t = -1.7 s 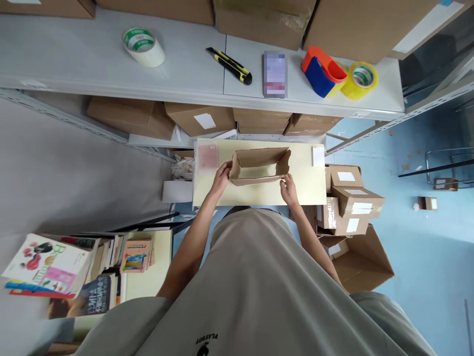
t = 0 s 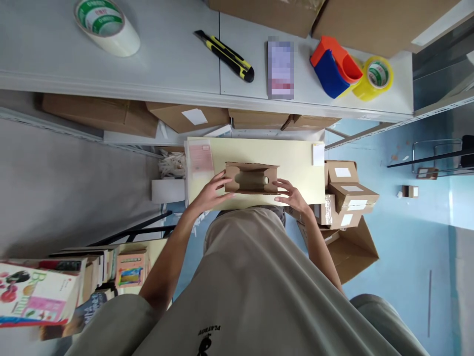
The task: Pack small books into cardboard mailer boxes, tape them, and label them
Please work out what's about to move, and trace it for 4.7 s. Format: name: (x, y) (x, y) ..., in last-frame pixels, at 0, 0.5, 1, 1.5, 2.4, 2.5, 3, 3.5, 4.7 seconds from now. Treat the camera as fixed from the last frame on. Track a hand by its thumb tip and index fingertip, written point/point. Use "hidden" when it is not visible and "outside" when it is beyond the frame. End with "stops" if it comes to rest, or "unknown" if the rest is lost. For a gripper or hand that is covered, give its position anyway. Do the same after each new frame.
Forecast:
small brown cardboard mailer box: (252, 178) (253, 179) (254, 179) (255, 179) (254, 178) (255, 178) (254, 179) (268, 170) (268, 167)
left hand: (234, 193)/(233, 182) (234, 181)/(232, 164) (234, 177)/(234, 174) (235, 177)/(233, 175) (244, 177)/(234, 172) (244, 177)/(234, 172) (238, 176)/(232, 173) (250, 166)/(246, 162) (252, 164)/(247, 160)
right hand: (274, 196)/(272, 186) (273, 182)/(279, 168) (275, 181)/(274, 174) (274, 180)/(274, 176) (262, 176)/(272, 175) (263, 175)/(273, 175) (274, 177)/(273, 175) (291, 170)/(287, 166) (287, 168)/(285, 167)

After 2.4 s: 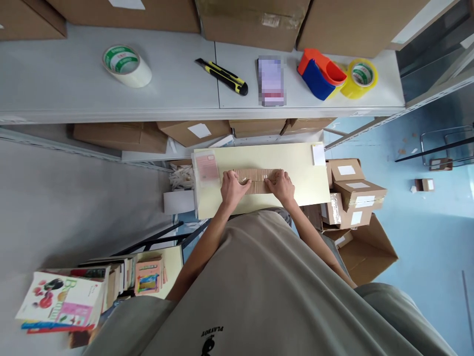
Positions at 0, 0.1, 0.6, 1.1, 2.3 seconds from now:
small brown cardboard mailer box: (257, 181) (258, 181) (257, 181) (270, 172) (270, 169)
left hand: (248, 181)/(238, 177) (248, 181)/(238, 176) (242, 180)/(237, 177) (253, 170)/(248, 166) (254, 167)/(249, 165)
right hand: (265, 178)/(275, 177) (266, 177)/(275, 176) (276, 178)/(275, 177) (291, 170)/(288, 167) (288, 168)/(286, 168)

